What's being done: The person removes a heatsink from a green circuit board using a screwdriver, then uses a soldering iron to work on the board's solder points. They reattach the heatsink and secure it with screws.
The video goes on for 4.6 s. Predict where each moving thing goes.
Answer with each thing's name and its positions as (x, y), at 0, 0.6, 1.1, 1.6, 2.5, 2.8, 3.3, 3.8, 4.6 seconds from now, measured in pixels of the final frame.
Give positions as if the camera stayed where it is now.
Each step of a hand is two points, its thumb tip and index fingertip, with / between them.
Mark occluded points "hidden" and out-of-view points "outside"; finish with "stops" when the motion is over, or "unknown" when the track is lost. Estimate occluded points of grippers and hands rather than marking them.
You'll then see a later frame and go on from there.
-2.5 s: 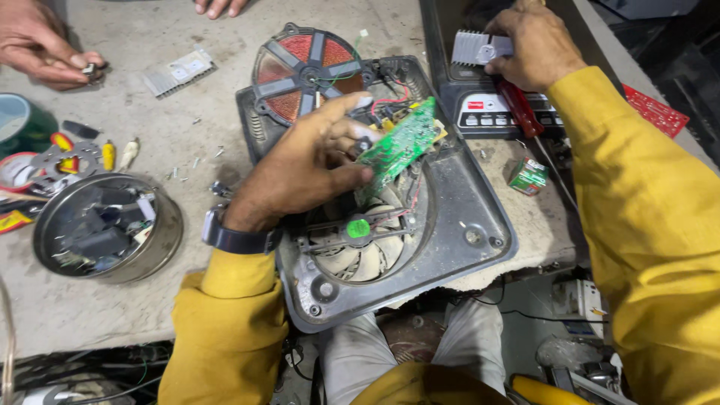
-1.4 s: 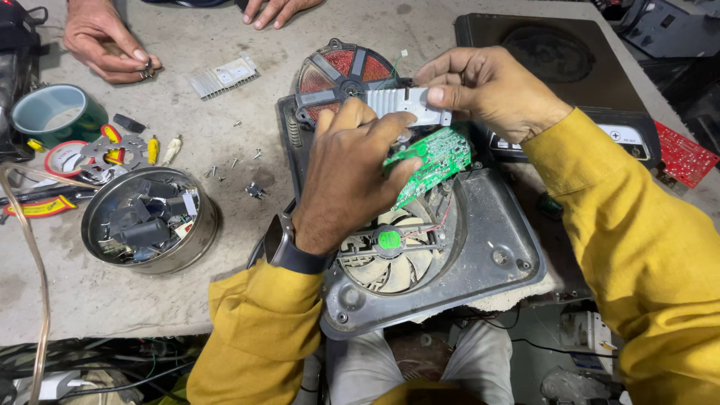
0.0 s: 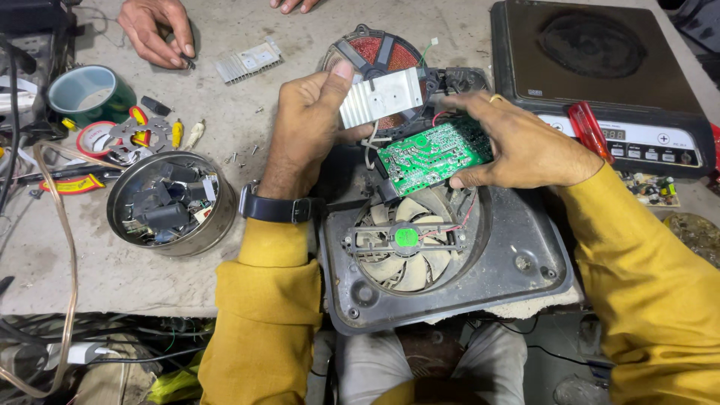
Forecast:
finned aluminium heatsink: (380, 97) (405, 115) (408, 117) (403, 120) (399, 131) (406, 126) (403, 125) (401, 126) (405, 132)
green circuit board: (434, 155) (455, 142) (452, 144) (446, 150) (452, 155) (453, 152) (424, 165) (423, 168) (451, 160)
left hand: (344, 67)/(369, 90) (380, 104)/(397, 76) (414, 142)/(417, 93) (404, 142)/(412, 103) (399, 151)/(412, 117) (406, 146)/(418, 107) (409, 145)/(422, 105) (408, 145)/(423, 108) (414, 148)/(414, 120)
right hand: (455, 186)/(442, 111) (471, 170)/(465, 100) (463, 173)/(458, 105) (461, 177)/(451, 106) (547, 195)/(552, 181) (547, 172)/(550, 161) (426, 146)/(423, 132) (427, 143)/(429, 127) (542, 125)/(575, 110)

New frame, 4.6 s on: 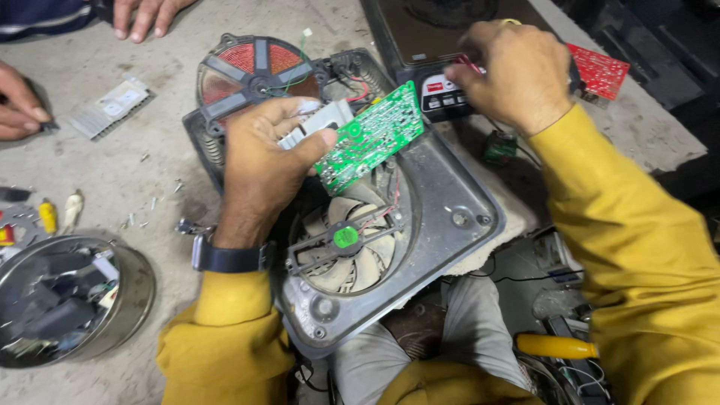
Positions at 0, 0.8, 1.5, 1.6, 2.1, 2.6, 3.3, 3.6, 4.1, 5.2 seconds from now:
finned aluminium heatsink: (316, 124) (317, 113) (319, 115) (319, 114) (327, 120) (333, 133) (341, 151) (346, 158) (353, 158) (355, 154)
green circuit board: (370, 137) (367, 129) (367, 129) (366, 129) (374, 133) (376, 136) (385, 133) (389, 137) stops
red-handled screwdriver: (475, 68) (525, 105) (484, 115) (478, 131) (494, 156) (503, 204) (491, 236) (482, 252) (482, 263) (463, 250)
left hand: (331, 137)/(321, 109) (328, 126)/(320, 101) (329, 126)/(323, 100) (330, 127)/(323, 100) (338, 136)/(333, 103) (337, 149)/(334, 114) (346, 165)/(337, 121) (348, 172)/(337, 116) (354, 177)/(354, 124) (354, 176)/(353, 123)
right hand: (439, 79)/(462, 57) (542, 130)/(574, 85) (508, 127)/(541, 101) (507, 142)/(538, 117) (522, 176)/(552, 152) (530, 230)/(543, 204) (504, 256)/(512, 237) (500, 264)/(499, 273) (498, 276)/(494, 280) (443, 241)/(455, 239)

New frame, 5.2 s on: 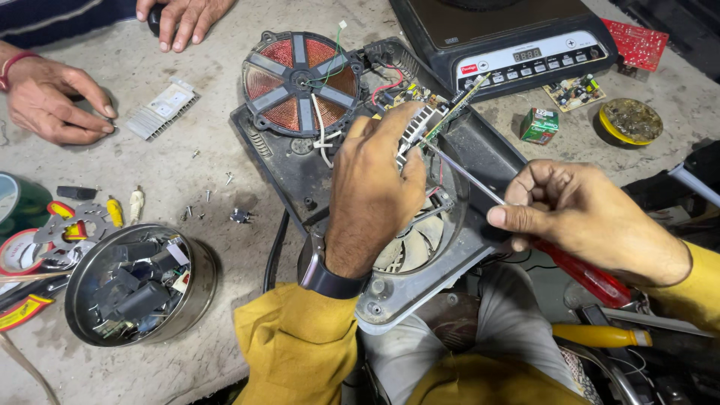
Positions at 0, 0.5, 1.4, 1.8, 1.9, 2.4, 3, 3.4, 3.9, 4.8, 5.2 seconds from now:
finned aluminium heatsink: (416, 130) (414, 128) (381, 132) (338, 122) (338, 124) (349, 121) (363, 105) (367, 103) (367, 114) (392, 105) (396, 105)
green circuit board: (452, 110) (440, 115) (431, 125) (398, 124) (393, 125) (396, 124) (417, 111) (418, 112) (404, 132) (407, 132) (421, 117)
red-handled screwdriver: (522, 223) (495, 185) (601, 78) (550, 95) (558, 96) (462, 101) (482, 94) (525, 33) (418, 91) (432, 136) (444, 145)
left hand: (414, 153)/(415, 100) (411, 155)/(407, 97) (393, 144)/(377, 96) (345, 128)/(328, 94) (343, 124)/(326, 96) (344, 113)/(321, 86) (364, 137)/(344, 67) (371, 134)/(345, 65) (384, 133)/(359, 56) (397, 139)/(365, 54) (399, 139)/(367, 53)
right hand: (499, 215)/(509, 214) (489, 199)/(512, 190) (561, 108)/(574, 100) (551, 141)/(565, 120) (555, 139)/(574, 111) (494, 119)/(495, 113) (494, 115)/(485, 93) (516, 71)/(519, 56) (402, 113)/(411, 93) (409, 117)/(416, 106) (410, 117)/(420, 111)

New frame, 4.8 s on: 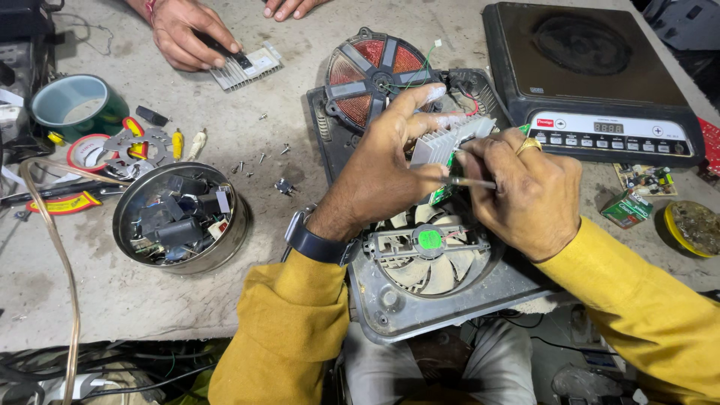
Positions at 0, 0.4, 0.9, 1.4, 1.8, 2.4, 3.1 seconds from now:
green circuit board: (456, 171) (474, 162) (473, 166) (481, 158) (486, 154) (490, 152) (498, 151)
red-handled screwdriver: (478, 183) (487, 197) (466, 188) (470, 202) (480, 207) (486, 216) (477, 230)

